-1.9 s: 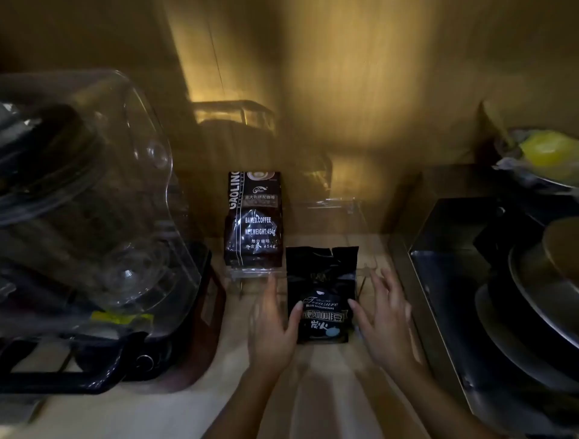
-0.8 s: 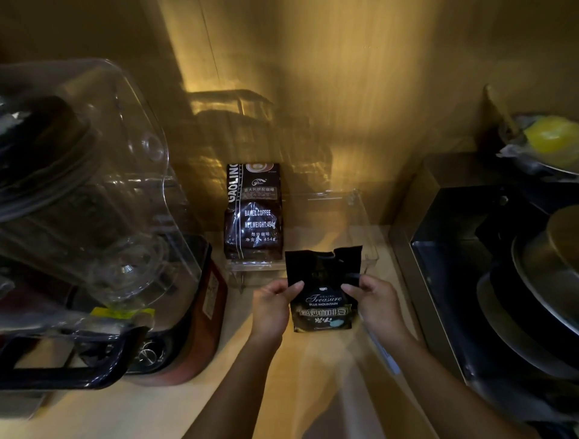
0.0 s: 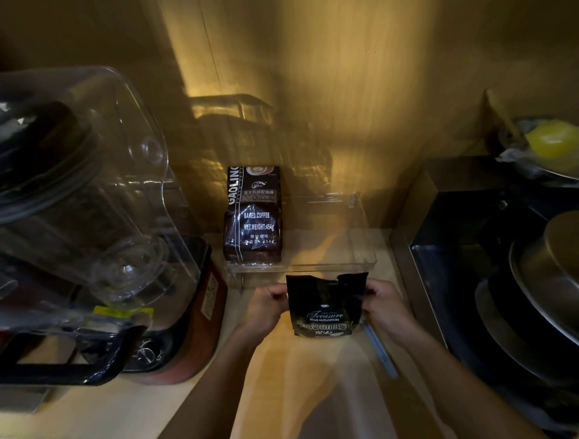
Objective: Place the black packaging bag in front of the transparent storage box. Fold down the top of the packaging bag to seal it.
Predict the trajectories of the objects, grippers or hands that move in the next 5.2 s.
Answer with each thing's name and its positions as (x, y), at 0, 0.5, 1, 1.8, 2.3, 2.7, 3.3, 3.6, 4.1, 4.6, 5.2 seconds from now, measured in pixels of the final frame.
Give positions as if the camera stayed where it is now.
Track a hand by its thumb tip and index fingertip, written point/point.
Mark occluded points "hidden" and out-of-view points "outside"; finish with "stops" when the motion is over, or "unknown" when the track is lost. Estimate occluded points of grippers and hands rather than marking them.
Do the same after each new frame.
black coffee bag: (326, 306) (326, 311) (325, 315) (322, 328) (321, 341) (316, 318) (312, 326) (312, 338) (315, 342) (313, 346) (309, 342)
left hand: (296, 301)/(302, 286) (295, 300)/(304, 291) (289, 291)/(301, 291) (309, 319)/(306, 323) (300, 314)/(300, 322) (288, 296)/(288, 306) (292, 309)/(293, 291) (290, 309)/(292, 309) (317, 327)/(311, 325) (326, 313)/(310, 320) (301, 309)/(300, 311)
right hand: (350, 299)/(339, 284) (348, 303)/(340, 296) (361, 309)/(341, 291) (327, 316)/(329, 301) (338, 316)/(338, 311) (341, 299)/(341, 303) (337, 312)/(334, 298) (336, 312)/(334, 315) (328, 314)/(326, 318) (327, 318)/(322, 318) (320, 310)/(319, 311)

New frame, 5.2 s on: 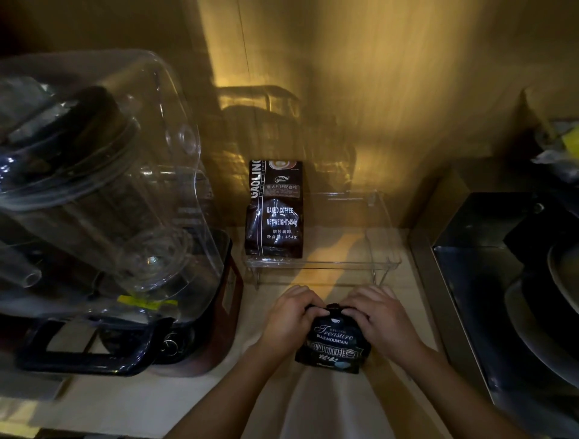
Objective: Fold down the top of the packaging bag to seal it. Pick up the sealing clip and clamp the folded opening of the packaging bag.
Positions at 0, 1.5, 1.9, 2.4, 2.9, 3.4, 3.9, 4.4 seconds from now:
black coffee bag: (334, 340) (330, 331) (330, 330) (333, 340) (328, 328) (340, 323) stops
light blue sealing clip: hidden hidden hidden hidden hidden hidden (386, 328) (390, 313)
left hand: (325, 307)/(324, 308) (307, 297)/(307, 301) (320, 300)/(316, 302) (324, 313)/(324, 317) (305, 292)/(303, 299) (354, 283)/(359, 279) (348, 282)/(352, 281) (340, 281)/(359, 288)
right hand: (345, 308)/(343, 309) (357, 291)/(362, 300) (346, 293)/(345, 296) (343, 307)/(344, 307) (349, 288)/(350, 287) (354, 284)/(354, 283) (390, 326)/(393, 321) (392, 327)/(399, 330)

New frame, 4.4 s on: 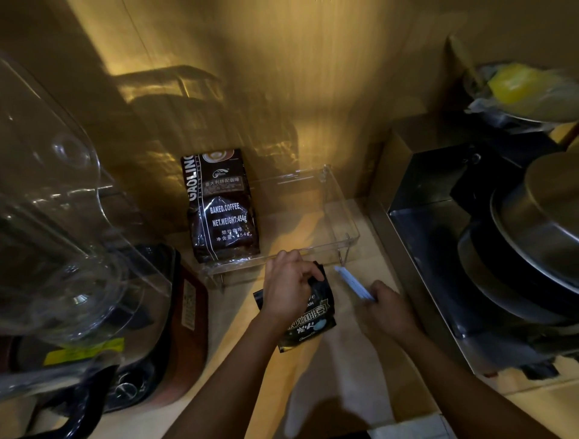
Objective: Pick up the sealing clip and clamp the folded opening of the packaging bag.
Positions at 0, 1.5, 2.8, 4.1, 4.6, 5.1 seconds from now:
black coffee bag: (308, 313) (304, 320) (315, 321) (321, 319) (325, 320) (329, 321)
light blue sealing clip: (359, 287) (348, 282) (349, 277) (318, 294) (315, 297) (305, 303)
left hand: (303, 270)/(323, 273) (307, 260)/(316, 278) (311, 275)/(311, 282) (310, 285)/(319, 291) (308, 289)/(315, 294) (317, 291)/(324, 296)
right hand: (363, 300)/(369, 302) (352, 296)/(344, 280) (361, 285)/(352, 276) (332, 294)/(329, 284) (330, 300)/(327, 287) (328, 305)/(323, 290)

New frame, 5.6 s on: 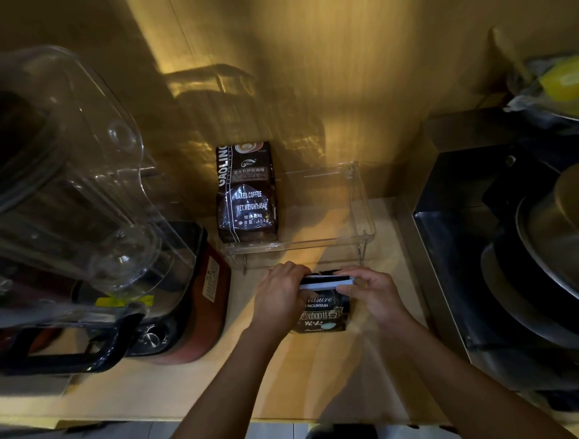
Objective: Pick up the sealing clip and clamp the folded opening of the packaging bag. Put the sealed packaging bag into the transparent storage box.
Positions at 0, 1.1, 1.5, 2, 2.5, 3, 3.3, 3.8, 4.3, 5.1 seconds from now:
black coffee bag: (323, 308) (316, 309) (319, 309) (322, 310) (314, 319) (310, 316) (315, 316) (319, 303) (319, 301) (312, 228)
light blue sealing clip: (317, 284) (313, 287) (314, 286) (316, 286) (315, 287) (315, 285) (312, 284) (312, 276) (312, 274) (305, 188)
left hand: (311, 282)/(311, 263) (299, 286)/(295, 275) (293, 290)/(291, 280) (295, 289)/(290, 279) (294, 290)/(287, 287) (288, 296)/(288, 294) (291, 290)/(289, 288) (291, 292)/(278, 280) (297, 304)/(292, 313) (279, 231)/(271, 240)
right hand: (337, 290)/(335, 275) (332, 285)/(333, 282) (336, 286)/(336, 280) (336, 283)/(337, 278) (299, 290)/(299, 282) (317, 303)/(309, 296) (302, 293)/(303, 283) (333, 272)/(339, 248) (347, 287)/(345, 290) (347, 218)/(351, 223)

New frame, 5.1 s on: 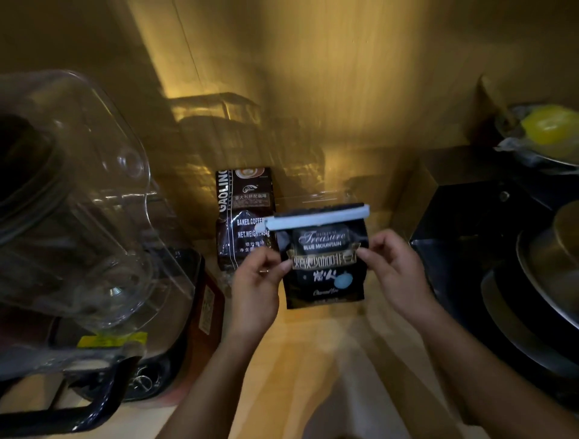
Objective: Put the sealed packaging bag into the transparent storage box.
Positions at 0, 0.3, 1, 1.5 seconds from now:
black coffee bag: (322, 259) (319, 210) (318, 211) (317, 180)
light blue sealing clip: (315, 218) (312, 173) (311, 180) (313, 152)
left hand: (287, 261)/(281, 272) (287, 211)/(285, 216) (308, 249)/(283, 220) (314, 209)/(284, 192)
right hand: (356, 249)/(364, 256) (348, 199)/(353, 204) (329, 246)/(345, 209) (330, 213)/(345, 178)

